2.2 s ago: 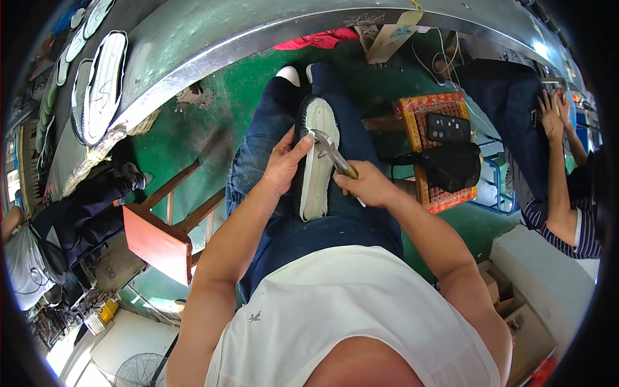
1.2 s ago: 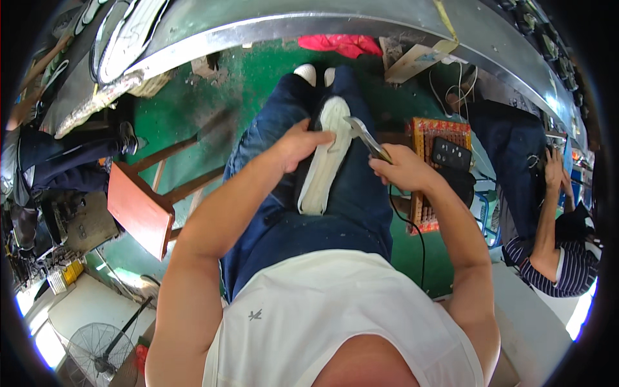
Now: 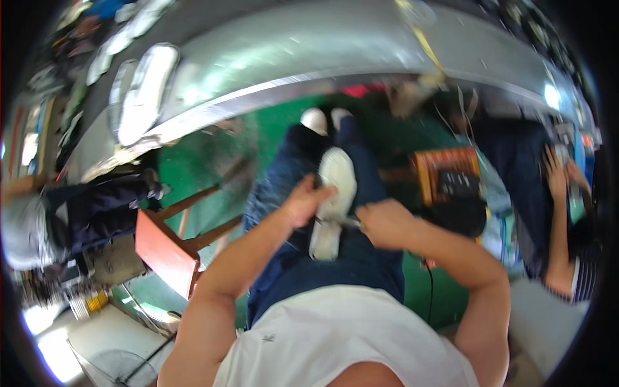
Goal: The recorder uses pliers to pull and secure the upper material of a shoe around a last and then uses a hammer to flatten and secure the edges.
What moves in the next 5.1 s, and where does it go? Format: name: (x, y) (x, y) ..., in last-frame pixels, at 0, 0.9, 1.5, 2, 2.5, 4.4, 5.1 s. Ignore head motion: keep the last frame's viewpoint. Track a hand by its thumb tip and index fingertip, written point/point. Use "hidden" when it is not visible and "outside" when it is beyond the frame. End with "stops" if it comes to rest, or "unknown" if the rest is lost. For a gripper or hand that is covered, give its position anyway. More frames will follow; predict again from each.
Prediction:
metal lasting pliers with brass-colored handles: (346, 223) (364, 218) (368, 226) (356, 235) (376, 231) (365, 34) (365, 34)
black shoe on a last with white insole: (331, 203) (341, 202) (350, 200) (341, 199) (340, 199) (236, 158) (246, 146)
left hand: (332, 188)/(325, 178) (342, 215)/(336, 173) (349, 209)/(334, 171) (344, 203)/(328, 172) (342, 223)/(317, 188) (217, 149)/(231, 134) (224, 131)/(237, 122)
right hand: (366, 226)/(367, 221) (373, 226)/(375, 213) (384, 235)/(387, 226) (375, 242)/(378, 235) (380, 247)/(388, 240) (234, 110)/(226, 102) (256, 111)/(245, 120)

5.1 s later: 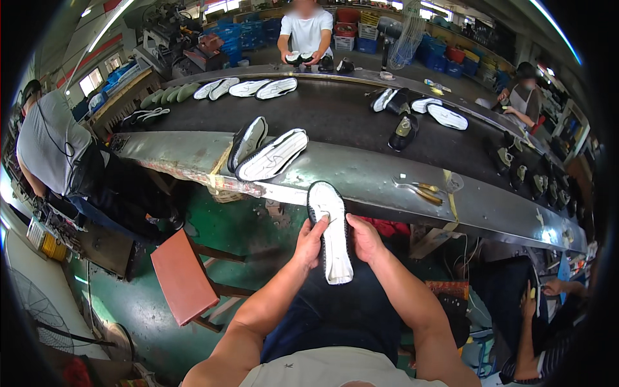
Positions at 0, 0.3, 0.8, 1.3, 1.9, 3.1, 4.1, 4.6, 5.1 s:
metal lasting pliers with brass-colored handles: (419, 190) (419, 190) (419, 190) (419, 190) (419, 190) (428, 229) (371, 280) (369, 281) (367, 266)
black shoe on a last with white insole: (331, 232) (332, 222) (350, 208) (348, 216) (358, 200) (387, 137) hidden hidden hidden
black shoe on a last with white insole: (273, 155) (273, 155) (273, 155) (273, 155) (273, 155) (362, 308) (348, 291) stops
left hand: (324, 216)/(327, 215) (324, 207)/(324, 204) (327, 190)/(361, 194) (324, 197)/(354, 198) (328, 209)/(325, 204) (354, 320)/(350, 286) (347, 269)/(348, 252) (343, 278)/(352, 256) (353, 270)/(353, 254)
right hand: (348, 214)/(335, 217) (361, 239)/(338, 248) (361, 248)/(376, 214) (356, 228)/(363, 215) (377, 212)/(366, 200) (430, 247)/(432, 228) (371, 300)/(366, 301) (373, 300)/(378, 297) (368, 284)/(375, 285)

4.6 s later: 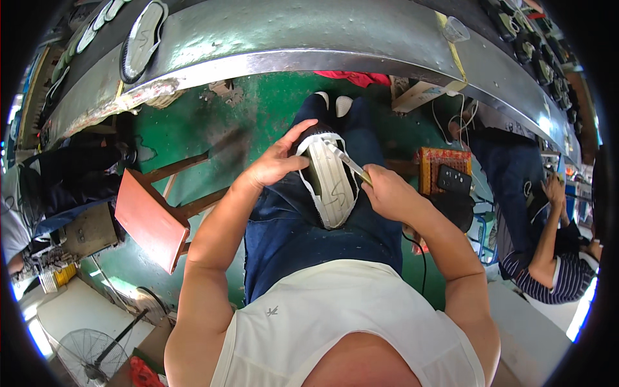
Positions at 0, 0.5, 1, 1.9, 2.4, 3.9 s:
metal lasting pliers with brass-colored handles: (352, 164) (346, 143) (370, 167) (378, 203) (364, 211) (376, 170)
black shoe on a last with white insole: (329, 177) (332, 179) (336, 177) (359, 179) (353, 173) (354, 176)
left hand: (314, 162)/(321, 126) (326, 146)/(322, 123) (327, 175)/(326, 167) (335, 213)/(327, 176) (323, 171)/(322, 164) (344, 190)/(336, 160)
right hand: (362, 186)/(368, 180) (351, 165)/(360, 163) (359, 188)/(365, 180) (392, 203)/(383, 179) (376, 228)/(372, 210) (378, 181)/(383, 182)

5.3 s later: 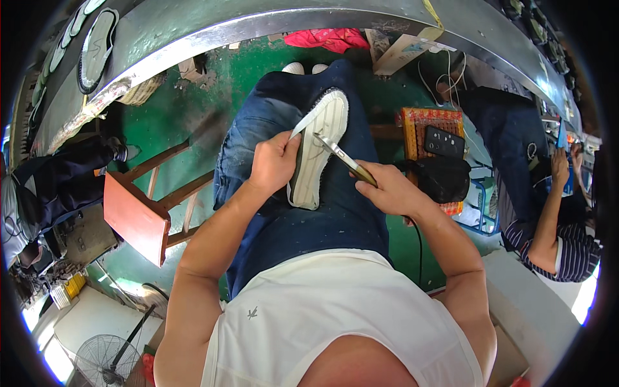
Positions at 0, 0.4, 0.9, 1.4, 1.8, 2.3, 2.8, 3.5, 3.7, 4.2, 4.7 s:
metal lasting pliers with brass-colored handles: (346, 160) (349, 149) (328, 150) (330, 146) (326, 146) (347, 150) (331, 107) (358, 146) (338, 164) (326, 166) (337, 176)
left hand: (298, 136)/(298, 138) (317, 143)/(309, 139) (285, 123)/(309, 125) (304, 121)/(310, 115) (303, 118)/(308, 114) (319, 115)/(322, 120) (316, 113)/(317, 117) (319, 117)/(317, 117) (319, 118)/(319, 119) (316, 126)/(316, 124) (320, 140)/(313, 118)
right hand: (358, 185)/(354, 170) (360, 172)/(364, 176) (335, 166)/(344, 166) (326, 165)/(325, 168) (320, 164)/(320, 174) (357, 162)/(343, 169) (338, 118)/(349, 132) (365, 165)/(369, 168) (362, 179)/(353, 149) (349, 177)/(356, 169) (352, 189)/(351, 178)

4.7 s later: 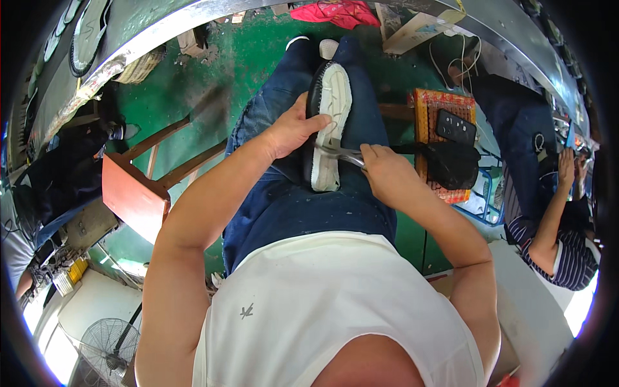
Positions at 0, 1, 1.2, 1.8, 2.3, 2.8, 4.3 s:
metal lasting pliers with brass-colored handles: (348, 156) (371, 164) (345, 144) (353, 173) (356, 166) stops
black shoe on a last with white insole: (328, 127) (323, 126) (326, 125) (297, 103) (298, 109) (300, 124) (312, 113)
left hand: (333, 118)/(326, 93) (321, 165)/(294, 118) (322, 166)/(298, 114) (249, 78)/(315, 79) (256, 85)/(316, 84) (266, 90)/(318, 96) (293, 61)/(328, 78)
right hand: (364, 171)/(364, 159) (380, 186)/(386, 189) (354, 159)/(362, 165) (361, 168)/(370, 150) (331, 150)/(340, 142) (323, 159)/(313, 114) (322, 118)/(308, 86)

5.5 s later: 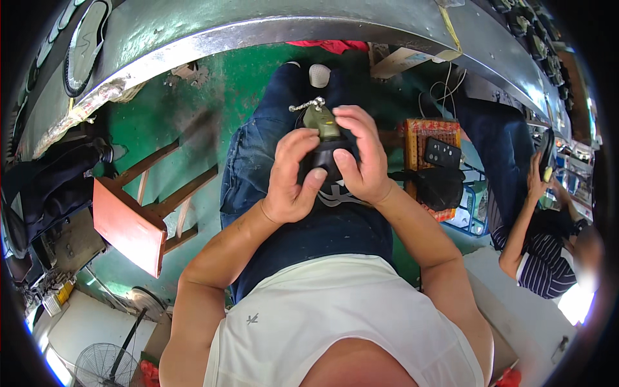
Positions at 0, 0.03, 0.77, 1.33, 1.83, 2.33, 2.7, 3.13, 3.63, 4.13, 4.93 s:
black shoe on a last with white insole: (325, 143) (326, 144) (324, 131) (232, 133) outside outside stops
black shoe on a last with white insole: (86, 46) (86, 46) (86, 46) (86, 46) (86, 46) (86, 46) (86, 46) (86, 46) (86, 46) (86, 46) (198, 113)
left hand: (322, 170)/(314, 134) (320, 167)/(311, 130) (314, 120)/(308, 98) (195, 196)/(212, 133) outside (232, 71)/(243, 70) (154, 52)/(164, 42) (154, 42)/(164, 36) (163, 50)/(173, 47) (193, 86)/(199, 84) (188, 177)/(173, 147)
right hand: (334, 152)/(337, 127) (334, 152)/(334, 122) (332, 112)/(325, 112) (386, 8)/outside (390, 9)/outside (402, 12)/(408, 1) (411, 13)/(416, 4) (417, 15)/(420, 5) (419, 17)/(421, 6) (411, 14)/(414, 3) (360, 198)/(364, 175)

